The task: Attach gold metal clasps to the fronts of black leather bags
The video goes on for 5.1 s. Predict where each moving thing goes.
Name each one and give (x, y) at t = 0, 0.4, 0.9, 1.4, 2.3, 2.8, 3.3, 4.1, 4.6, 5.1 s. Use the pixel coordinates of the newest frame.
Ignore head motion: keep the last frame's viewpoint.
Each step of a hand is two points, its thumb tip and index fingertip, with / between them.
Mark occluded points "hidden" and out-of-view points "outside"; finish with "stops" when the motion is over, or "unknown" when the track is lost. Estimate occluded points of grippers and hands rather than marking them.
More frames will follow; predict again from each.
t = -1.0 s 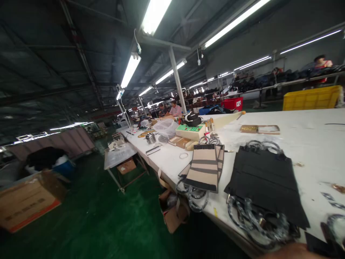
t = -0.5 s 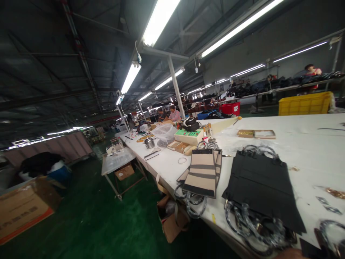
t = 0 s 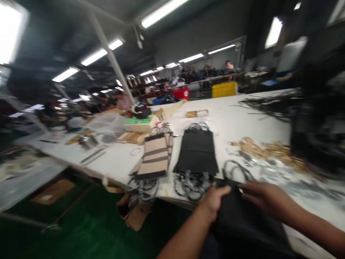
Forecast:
black leather bag panel with beige lining: (245, 224) (246, 211) (246, 210) (247, 212) (247, 211) (247, 225) (244, 218) (255, 203) (252, 208) (249, 214)
left hand: (227, 182)/(231, 184) (232, 183)/(233, 183) (232, 184)/(234, 185) (232, 184)/(234, 182) (232, 183)/(234, 182) (231, 188)/(234, 186) (236, 193)/(233, 186) (232, 180)/(226, 180) unknown

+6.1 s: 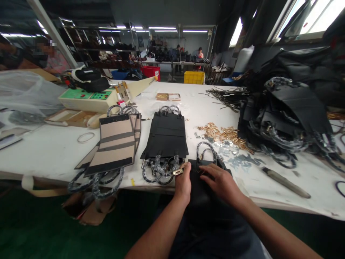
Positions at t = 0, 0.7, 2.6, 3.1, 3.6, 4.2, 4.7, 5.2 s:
black leather bag panel with beige lining: (205, 190) (203, 192) hidden hidden (217, 178) (214, 178) (213, 182) (213, 186)
gold metal clasp: (177, 172) (176, 175) hidden hidden (190, 168) (183, 164) stops
right hand: (203, 174)/(198, 169) (198, 174)/(202, 180) unknown

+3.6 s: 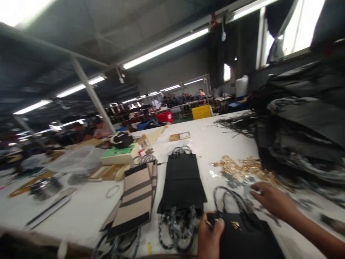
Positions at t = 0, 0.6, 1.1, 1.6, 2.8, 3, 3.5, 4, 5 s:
black leather bag panel with beige lining: (245, 239) (243, 248) (244, 249) (246, 250) (240, 253) (247, 258) (246, 255) (247, 257) (241, 254)
gold metal clasp: (209, 224) (200, 217) (199, 219) (199, 221) (198, 221) (197, 223) (198, 222) (200, 225) (242, 224)
left hand: (220, 219)/(219, 217) (216, 209)/(215, 209) unknown
right hand: (251, 191)/(250, 190) (234, 172)/(235, 176) (253, 191)/(250, 193) (245, 203)/(242, 197) (230, 205)/(225, 198) (243, 214)/(237, 209) (255, 225)/(248, 219) (255, 224)/(248, 219) (261, 228)/(254, 223)

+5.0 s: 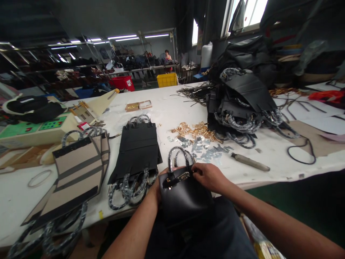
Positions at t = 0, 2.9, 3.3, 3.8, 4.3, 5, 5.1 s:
black leather bag panel with beige lining: (184, 193) (74, 180) stops
black leather bag panel with handle: hidden (185, 184) (191, 191) (190, 198) (187, 201) (184, 205) (184, 206)
gold metal clasp: hidden hidden hidden hidden (158, 183) (159, 190) (157, 191)
left hand: (178, 168)/(185, 170) (175, 191)/(169, 177) (173, 183)/(164, 167) (179, 177)/(175, 180) (168, 181)/(164, 172) (169, 182)/(172, 176) (168, 182)/(172, 176)
right hand: (197, 174)/(193, 172) (190, 141)/(189, 140) (193, 145)/(192, 138) (186, 179)/(185, 174) (183, 179)/(184, 177) (177, 187)/(178, 184) (177, 186)/(178, 184)

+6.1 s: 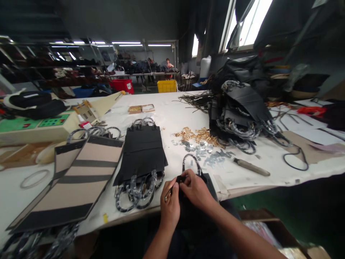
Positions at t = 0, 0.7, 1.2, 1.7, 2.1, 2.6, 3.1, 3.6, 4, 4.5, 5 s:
black leather bag panel with handle: (193, 201) (197, 187) (194, 185) (194, 187) (191, 188) (192, 190) (192, 189) stops
gold metal clasp: (168, 194) (170, 179) (171, 170) (173, 172) (172, 172) (173, 173) (174, 174) (180, 175) (184, 176) (192, 172) (192, 172)
left hand: (176, 182)/(179, 178) (186, 175)/(184, 175) (182, 172)/(180, 170) (183, 175)/(180, 173) (181, 174)/(179, 173) (181, 175)/(179, 174) (182, 175)/(179, 174) (186, 178)/(182, 171) (170, 161)/(182, 165) (180, 162)/(190, 167) (181, 166)/(190, 168)
right hand: (183, 184)/(182, 178) (213, 144)/(212, 142) (215, 142)/(213, 141) (197, 154)/(198, 154) (200, 152)/(202, 151) (188, 166)/(188, 165) (205, 172)/(206, 172) stops

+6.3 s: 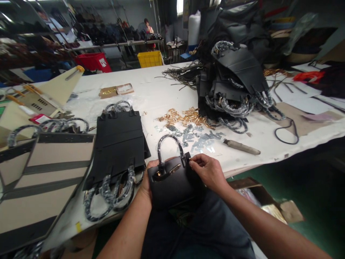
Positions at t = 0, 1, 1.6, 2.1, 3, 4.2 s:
black leather bag panel with handle: (175, 183) (176, 186) (177, 187) (177, 187) (176, 188) (189, 219)
gold metal clasp: (175, 168) (177, 172) (177, 172) (177, 173) (177, 174) (193, 217)
left hand: (162, 162)/(171, 164) (163, 163)/(176, 160) (164, 165)/(175, 161) (163, 167)/(177, 161) (163, 166)/(179, 162) (197, 222)/(200, 190)
right hand: (191, 162)/(191, 162) (192, 164)/(190, 165) (191, 165)/(189, 167) (191, 166)/(189, 166) (191, 167)/(188, 156) (208, 189)/(203, 189)

